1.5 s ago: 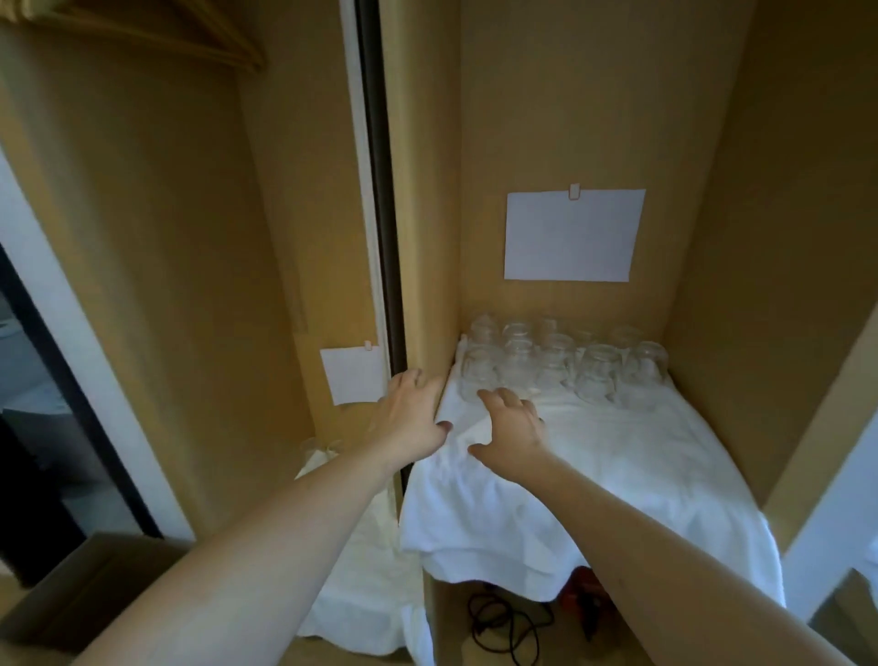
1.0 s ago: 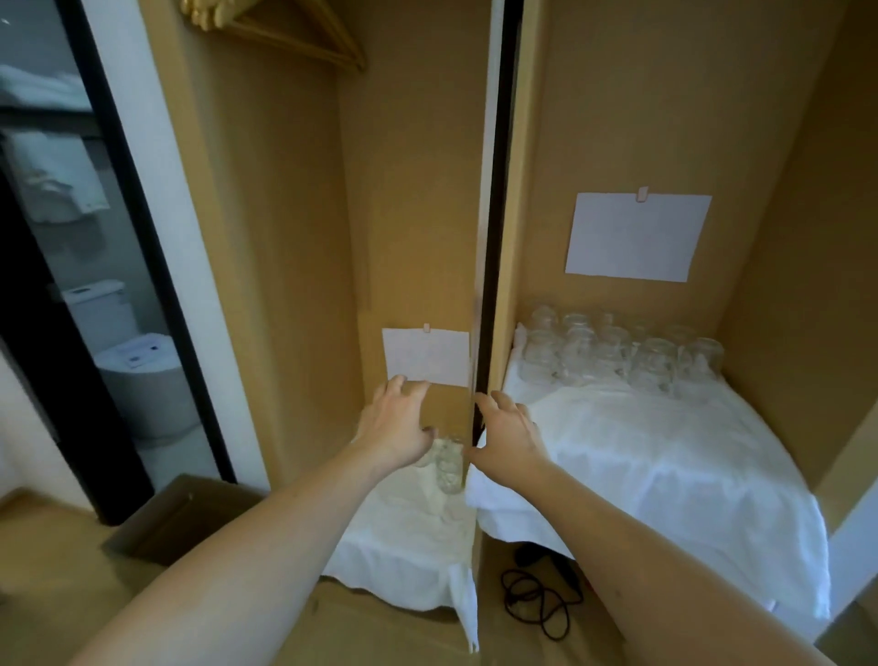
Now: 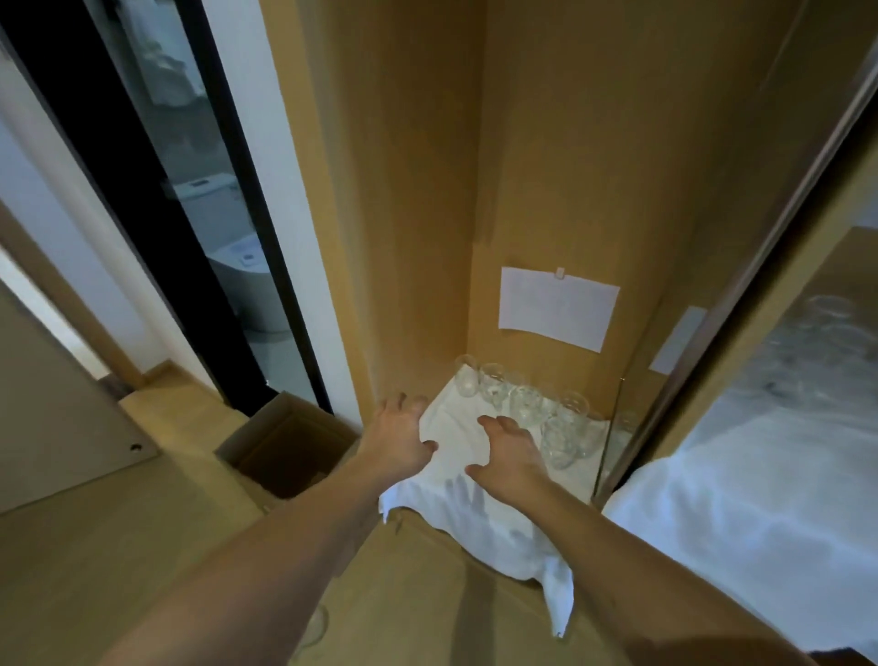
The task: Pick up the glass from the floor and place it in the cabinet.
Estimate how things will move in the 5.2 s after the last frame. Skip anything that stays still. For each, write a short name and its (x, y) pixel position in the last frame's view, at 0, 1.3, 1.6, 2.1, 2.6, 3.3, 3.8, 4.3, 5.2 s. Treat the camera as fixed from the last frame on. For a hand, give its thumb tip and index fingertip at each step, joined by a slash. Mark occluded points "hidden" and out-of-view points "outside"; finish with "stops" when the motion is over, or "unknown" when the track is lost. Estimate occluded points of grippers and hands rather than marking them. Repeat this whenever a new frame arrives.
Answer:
dimpled glass mug: (525, 405) (525, 405) (525, 405) (525, 405) (524, 408) (502, 387) (480, 317) (472, 256) (575, 361)
dimpled glass mug: (560, 441) (560, 441) (560, 441) (560, 441) (560, 443) (554, 410) (551, 336) (550, 287) (750, 474)
left hand: (439, 438)/(427, 400) (514, 388)/(505, 369) (522, 408)/(508, 385) (532, 417)/(518, 389) (528, 419)/(518, 392) (511, 403)/(496, 371) (495, 338)/(471, 306) (489, 270)/(462, 217) (610, 388)/(575, 291)
right hand: (467, 462)/(482, 415) (521, 415)/(550, 415) (535, 430)/(572, 435) (535, 435)/(582, 445) (537, 439)/(580, 447) (526, 412)/(572, 409) (517, 345)/(577, 329) (500, 282)/(603, 263) (664, 423)/outside

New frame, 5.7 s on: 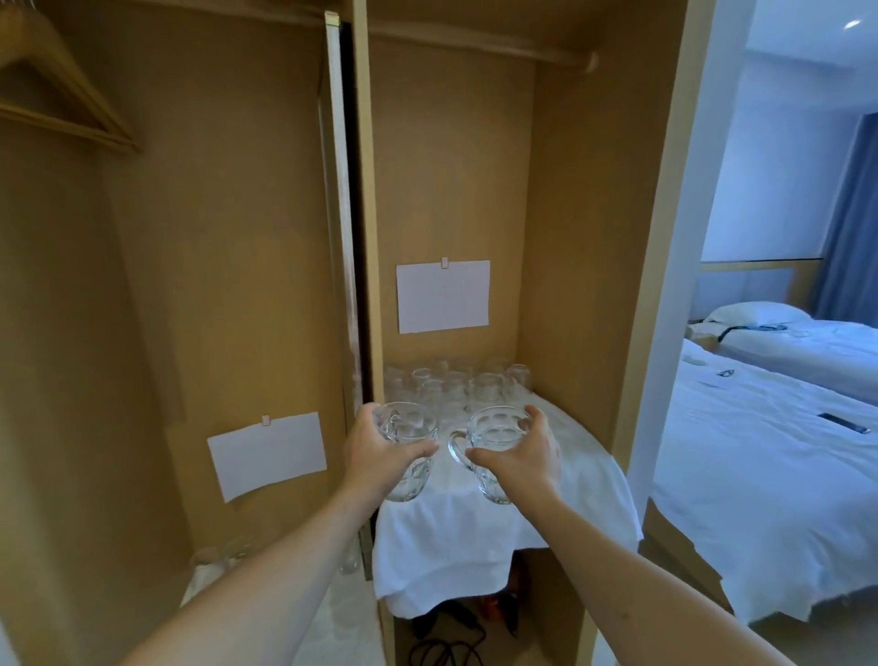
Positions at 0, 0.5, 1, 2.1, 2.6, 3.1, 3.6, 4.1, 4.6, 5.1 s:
dimpled glass mug: (405, 446) (463, 433) (457, 394) (464, 422) stops
dimpled glass mug: (499, 449) (544, 437) (523, 401) (507, 417) (505, 419) (499, 412) (495, 417) (480, 413) (467, 406) (473, 405)
left hand: (436, 442)/(393, 410) (497, 426)/(448, 400) (485, 389)/(448, 368) (485, 419)/(445, 406) (483, 420)/(437, 410) (478, 429)/(439, 413) (477, 429)/(439, 410) (476, 429)/(440, 411) (478, 427)/(444, 406) (480, 422)/(440, 408)
right hand: (463, 448)/(525, 403) (514, 437)/(565, 395) (497, 404)/(543, 372) (489, 420)/(516, 396) (495, 440)/(512, 410) (499, 434)/(509, 411) (488, 424)/(491, 394) (474, 423)/(476, 391) (461, 418)/(465, 386) (478, 406)/(487, 393)

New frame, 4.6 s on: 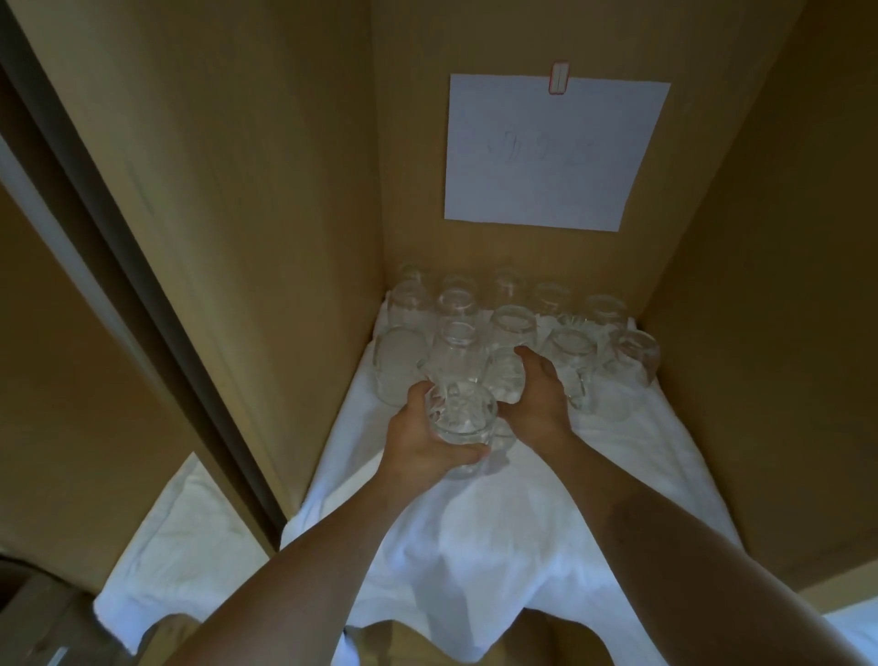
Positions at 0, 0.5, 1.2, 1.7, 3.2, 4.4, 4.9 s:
dimpled glass mug: (461, 419) (461, 425) (564, 409) (627, 442) (577, 422) hidden (580, 414)
dimpled glass mug: (505, 386) (511, 394) (514, 398) (516, 401) (513, 397) stops
left hand: (493, 452)/(448, 389) (495, 451)/(442, 387) (583, 373)/(548, 383) (521, 399)/(494, 362) (494, 424)/(522, 370) (507, 425)/(508, 362) (441, 471)/(422, 393)
right hand: (487, 403)/(516, 348) (517, 402)/(549, 377) (538, 452)/(602, 375) (604, 463)/(662, 407) (554, 406)/(605, 374) (538, 414)/(568, 355) (464, 459)/(490, 382)

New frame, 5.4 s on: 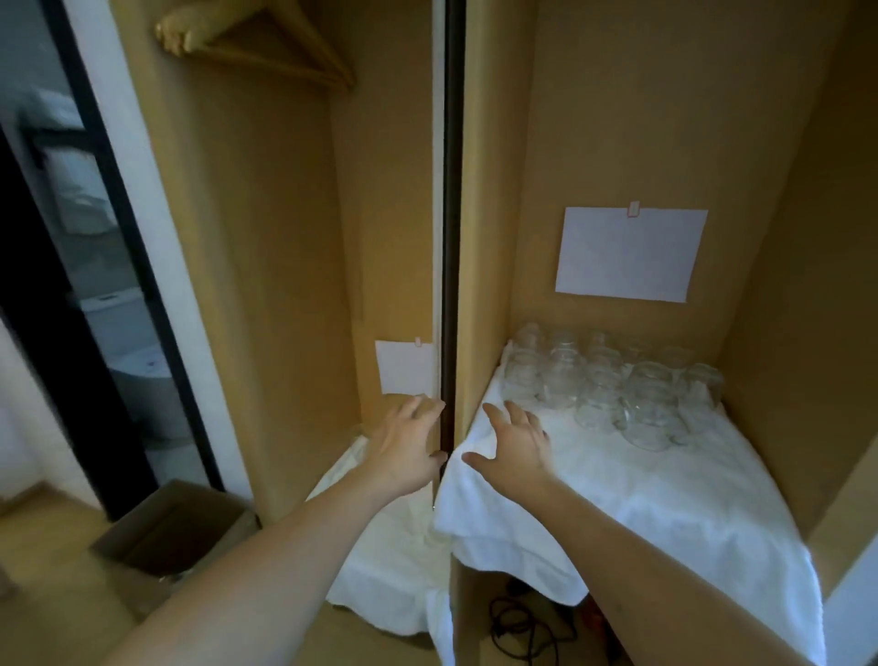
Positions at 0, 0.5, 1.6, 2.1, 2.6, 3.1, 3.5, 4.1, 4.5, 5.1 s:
tall clear glass: hidden hidden (361, 443) (361, 443) (361, 443) (361, 443) (361, 443) (358, 444) (357, 451) (348, 410)
glass mug with red logo: hidden hidden (385, 447) (385, 447) (385, 447) (385, 447) (385, 447) (385, 448) (384, 455) (383, 428)
left hand: (449, 448)/(444, 394) (329, 492)/(321, 436) (324, 435)/(317, 407) (313, 417)/(312, 394) (313, 416)/(313, 400) (346, 423)/(335, 414) (361, 437)/(344, 429) (368, 449)/(354, 438) (366, 452)/(353, 441) (354, 411)/(344, 403)
right hand: (467, 449)/(491, 400) (357, 504)/(388, 452) (335, 449)/(358, 425) (321, 432)/(350, 414) (324, 436)/(354, 425) (359, 436)/(383, 433) (371, 450)/(391, 450) (372, 459)/(379, 463) (375, 460)/(376, 472) (374, 426)/(373, 436)

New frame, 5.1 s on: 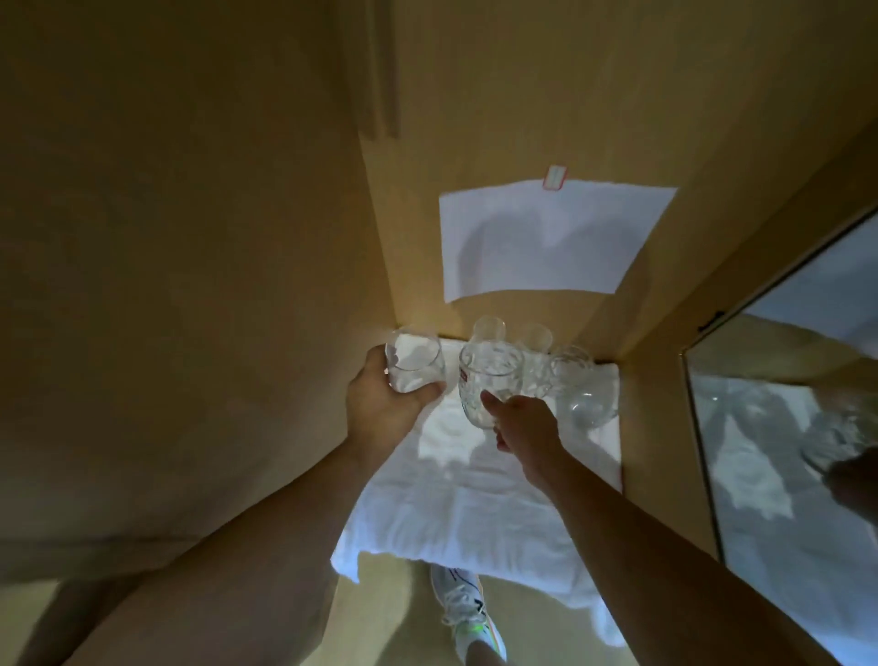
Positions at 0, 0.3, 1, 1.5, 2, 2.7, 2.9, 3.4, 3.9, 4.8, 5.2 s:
tall clear glass: (414, 361) (406, 333) hidden hidden hidden hidden hidden outside outside outside outside
glass mug with red logo: (491, 382) (513, 348) outside hidden hidden hidden hidden hidden outside outside outside
left hand: (445, 386)/(406, 356) (446, 395)/(391, 336) unknown
right hand: (482, 392)/(489, 419) (498, 370)/(510, 408) unknown

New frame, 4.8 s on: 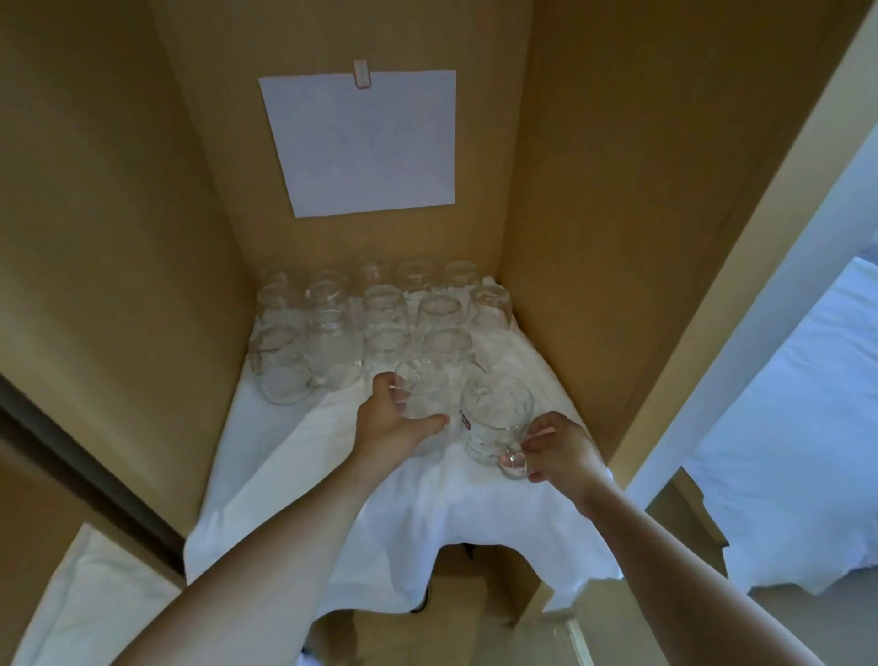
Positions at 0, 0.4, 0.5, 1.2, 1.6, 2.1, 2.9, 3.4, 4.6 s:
tall clear glass: (420, 400) (421, 396) (422, 393) (438, 399) (441, 396) (442, 394) (444, 392) (386, 392) (263, 354)
glass mug with red logo: (495, 417) (497, 415) (501, 409) (525, 413) (511, 420) (523, 383) (511, 366) (523, 360) (523, 360)
left hand: (448, 415)/(405, 384) (449, 418)/(404, 386) (449, 416)/(405, 385) (465, 415)/(426, 375) (466, 410)/(430, 375) (465, 413)/(433, 377) (469, 426)/(432, 376) (419, 427)/(370, 385) (260, 387)/(278, 359)
right hand: (514, 457)/(522, 439) (487, 461)/(496, 421) (491, 455)/(510, 408) (554, 427)/(517, 373) (492, 435)/(509, 358) (505, 400)/(527, 334) (494, 384)/(515, 313) (443, 364)/(468, 314) (344, 381)/(369, 336)

